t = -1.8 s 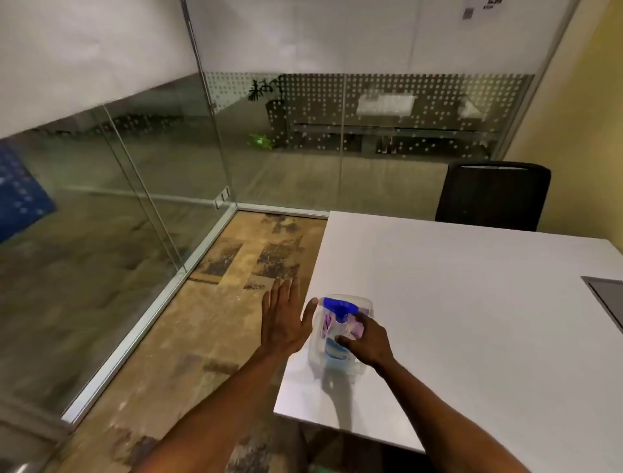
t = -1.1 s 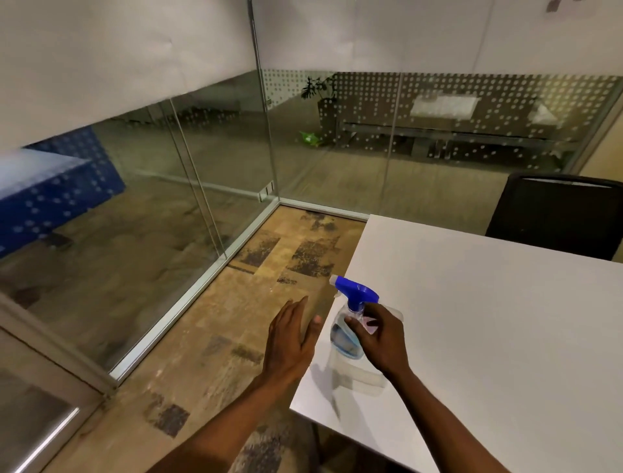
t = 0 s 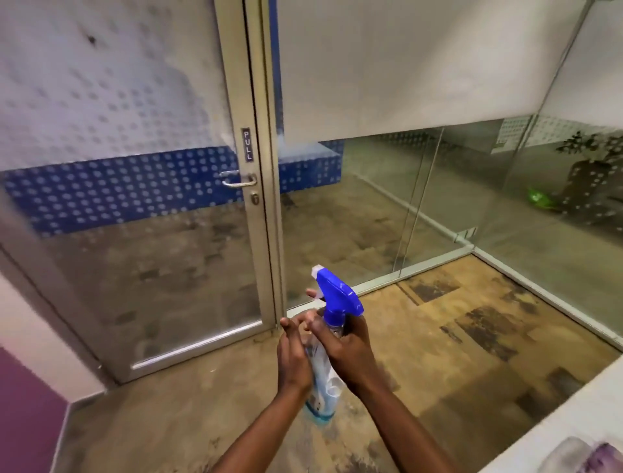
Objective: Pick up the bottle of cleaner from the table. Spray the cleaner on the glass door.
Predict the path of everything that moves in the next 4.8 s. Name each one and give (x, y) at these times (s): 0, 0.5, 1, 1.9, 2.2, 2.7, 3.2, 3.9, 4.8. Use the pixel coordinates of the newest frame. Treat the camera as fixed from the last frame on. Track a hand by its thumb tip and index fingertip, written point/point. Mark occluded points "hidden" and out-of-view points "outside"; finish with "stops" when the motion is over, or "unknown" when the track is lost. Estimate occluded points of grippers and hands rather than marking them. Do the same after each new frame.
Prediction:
spray bottle with blue trigger: (325, 356) (222, 321) (168, 245) (103, 128) (74, 98) (80, 78) (82, 73) (58, 69) (58, 50)
left hand: (287, 314)/(318, 313) (185, 281)/(224, 277) (131, 213)/(167, 224) (26, 72)/outside (2, 31)/outside (22, 24)/outside stops
right hand: (310, 315)/(310, 296) (197, 282)/(196, 258) (143, 210)/(140, 196) (80, 89)/(87, 96) (45, 50)/(60, 63) (55, 24)/(67, 38) (52, 6)/(63, 5) outside/(63, 19) outside

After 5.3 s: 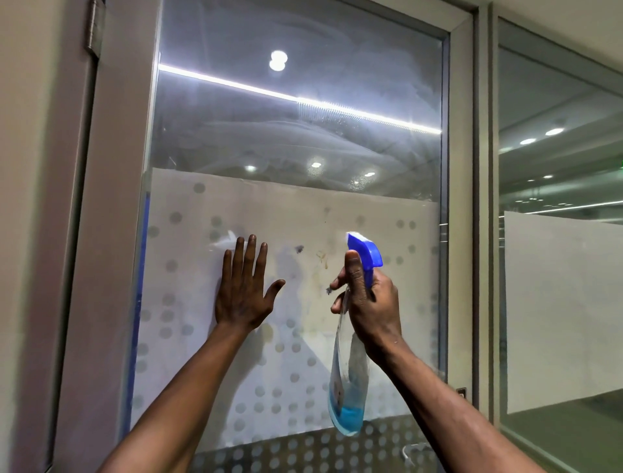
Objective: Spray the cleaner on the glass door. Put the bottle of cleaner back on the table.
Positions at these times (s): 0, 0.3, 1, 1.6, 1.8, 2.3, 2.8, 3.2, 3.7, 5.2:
spray bottle with blue trigger: (352, 341) (361, 372) (394, 432) outside outside outside outside outside hidden hidden
left hand: (278, 278)/(259, 243) (278, 279)/(260, 243) (279, 279)/(262, 243) (314, 355)/(297, 312) (336, 375)/(316, 331) outside outside outside unknown
right hand: (352, 252)/(339, 281) (358, 281)/(345, 302) (393, 330)/(377, 350) (422, 359)/(399, 375) (456, 385)/(424, 389) (592, 443)/(529, 443) outside outside unknown

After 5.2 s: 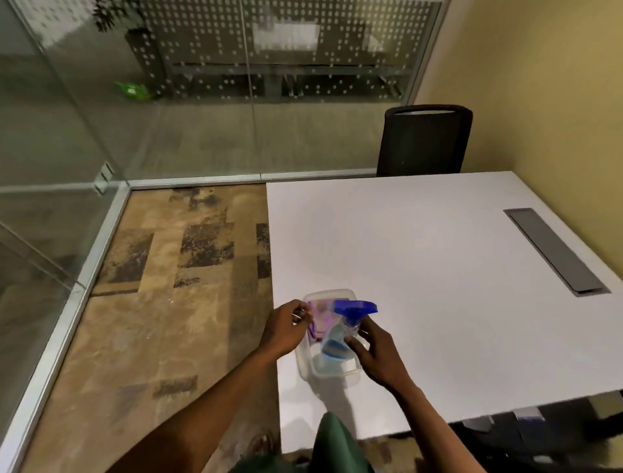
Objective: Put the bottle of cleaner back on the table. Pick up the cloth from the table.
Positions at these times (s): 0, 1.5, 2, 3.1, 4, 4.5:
spray bottle with blue trigger: (343, 335) (341, 352) (341, 352) (341, 352) (341, 352) hidden
purple cloth: (322, 318) (324, 317) (335, 296) (323, 276) (181, 428) outside
left hand: (308, 314)/(309, 311) (297, 331)/(297, 327) (329, 305)/(322, 292) (310, 279)/(306, 273) (117, 452)/(118, 456) unknown
right hand: (348, 335)/(347, 323) (340, 326)/(340, 316) (339, 270)/(339, 273) (330, 231)/(323, 224) (166, 376)/(171, 365) outside

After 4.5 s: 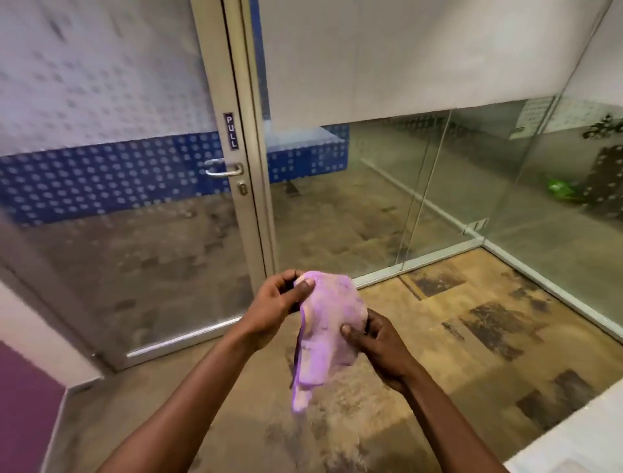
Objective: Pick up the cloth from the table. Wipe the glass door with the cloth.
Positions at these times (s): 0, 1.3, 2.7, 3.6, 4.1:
purple cloth: (326, 332) (178, 250) (92, 155) (109, 80) (60, 115)
left hand: (313, 283)/(316, 292) (159, 251)/(134, 231) (85, 126)/(88, 110) outside outside
right hand: (341, 329)/(338, 316) (185, 251)/(186, 223) (94, 147)/(82, 147) (98, 87)/(115, 74) (65, 129)/(45, 110)

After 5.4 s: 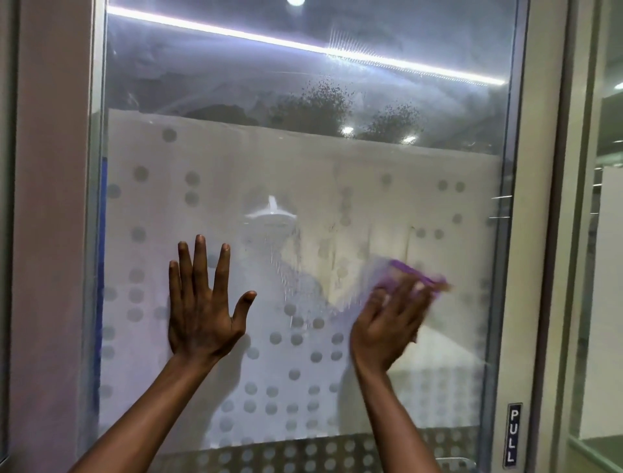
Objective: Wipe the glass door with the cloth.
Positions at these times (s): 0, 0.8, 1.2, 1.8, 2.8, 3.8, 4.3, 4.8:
purple cloth: (406, 291) (421, 245) (292, 258) (256, 254) (320, 131) (393, 121) (210, 142) (219, 324)
left hand: (250, 288)/(220, 246) (250, 290)/(221, 246) (250, 294)/(219, 249) (246, 292)/(215, 247) (245, 287)/(215, 246) (241, 179)/(201, 132) (186, 160)/(139, 125) (240, 201)/(219, 157)
right hand: (384, 289)/(414, 278) (397, 241)/(425, 232) (291, 280)/(282, 244) (251, 283)/(236, 246) (301, 131)/(318, 104) (370, 119)/(401, 100) (194, 171)/(193, 124) (213, 360)/(197, 326)

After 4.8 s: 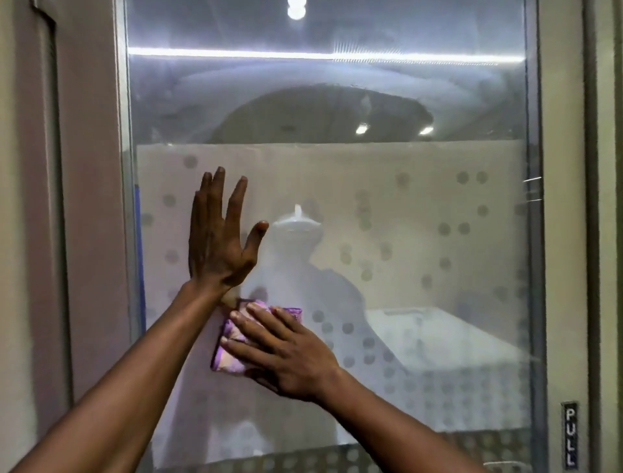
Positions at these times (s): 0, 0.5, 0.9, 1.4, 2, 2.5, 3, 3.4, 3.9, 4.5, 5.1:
purple cloth: (251, 336) (438, 259) (263, 398) (256, 275) (319, 413) (509, 345) (454, 253) (401, 221) (440, 177) (204, 228) (303, 392)
left hand: (260, 217)/(237, 178) (268, 236)/(246, 192) (262, 250)/(240, 206) (196, 286)/(178, 249) (282, 347)/(268, 301) (292, 347)/(271, 300) (289, 348)/(269, 301) (290, 347)/(267, 300) (290, 346)/(262, 301) (281, 345)/(252, 303) (230, 375)/(204, 335)
right hand: (248, 371)/(231, 339) (412, 258)/(442, 243) (261, 430)/(240, 401) (237, 300)/(240, 265) (304, 436)/(310, 398) (486, 335)/(518, 341) (441, 267)/(459, 238) (375, 229)/(401, 201) (413, 177)/(444, 155) (203, 258)/(181, 228) (315, 406)/(284, 398)

